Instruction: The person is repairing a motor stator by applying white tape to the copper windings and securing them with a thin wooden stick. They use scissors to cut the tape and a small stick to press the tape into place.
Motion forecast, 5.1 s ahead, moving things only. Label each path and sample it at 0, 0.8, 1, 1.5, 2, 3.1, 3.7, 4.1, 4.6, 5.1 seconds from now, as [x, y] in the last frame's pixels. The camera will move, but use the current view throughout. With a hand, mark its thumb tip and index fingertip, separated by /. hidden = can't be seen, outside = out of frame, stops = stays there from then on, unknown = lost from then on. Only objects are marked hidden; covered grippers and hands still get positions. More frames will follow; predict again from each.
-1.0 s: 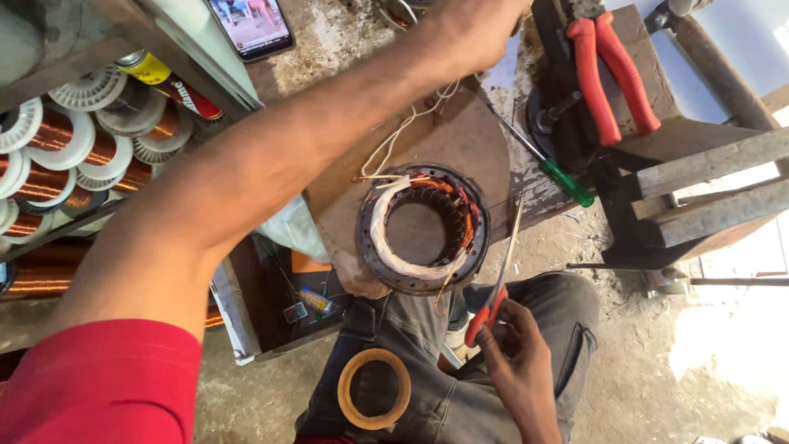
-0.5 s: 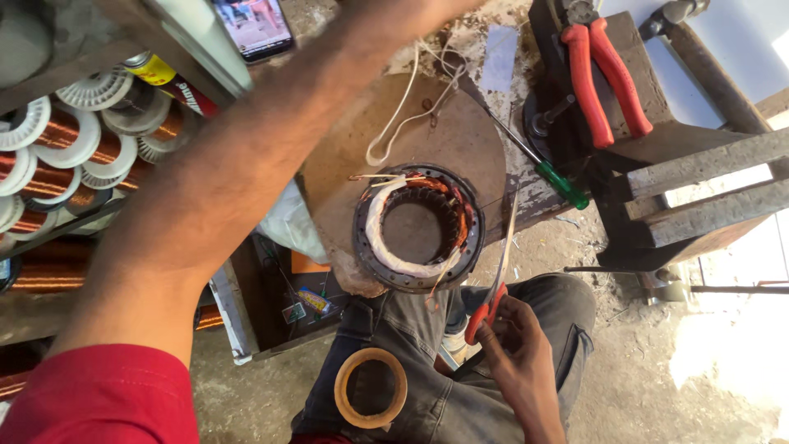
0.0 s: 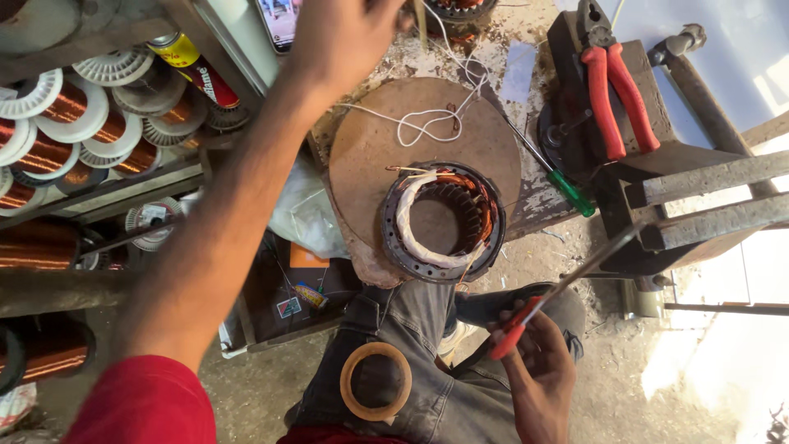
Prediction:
red-handled scissors: [551, 294] [353, 275] [357, 274] [361, 278] [516, 340] [520, 149] stops
thin cream stick: [420, 19] [300, 207] [301, 207] [310, 209] hidden [432, 222] [457, 226] [456, 227] [478, 245] [479, 253]
thin cream stick: hidden [378, 199] [381, 200] [387, 203] hidden [418, 89] stops
left hand: outside [302, 214]/[302, 198] [303, 213]/[302, 193] [308, 209]/[318, 200] [283, 115]/[295, 97] [437, 246]/[445, 221] [458, 237]/[461, 203] [458, 243]/[464, 207] [482, 261]/[487, 238] [486, 308]/[499, 275]
right hand: [502, 344]/[520, 312] [316, 312]/[334, 313] [321, 306]/[339, 309] [330, 310]/[344, 315] [452, 364]/[458, 359] [524, 261]/[532, 258] [486, 265]/[495, 252] [483, 268]/[493, 254] [478, 276]/[529, 226] [513, 298]/[517, 291]

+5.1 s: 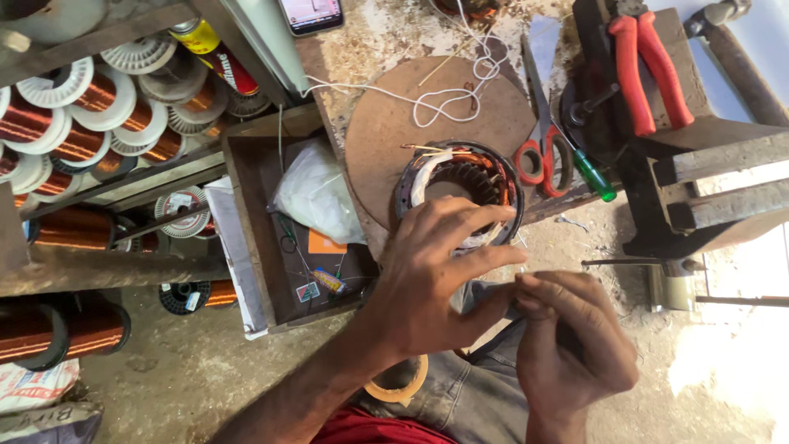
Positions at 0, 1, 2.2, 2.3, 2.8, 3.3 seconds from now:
thin cream stick: [496, 232] hidden [489, 249] stops
left hand: [502, 288]/[516, 254] [499, 248]/[509, 225] [456, 258]/[508, 218] stops
right hand: [531, 278]/[535, 271] [499, 307]/[506, 295] [471, 277]/[480, 271] [472, 285]/[488, 269] [488, 284]/[497, 270] [486, 281]/[491, 281]

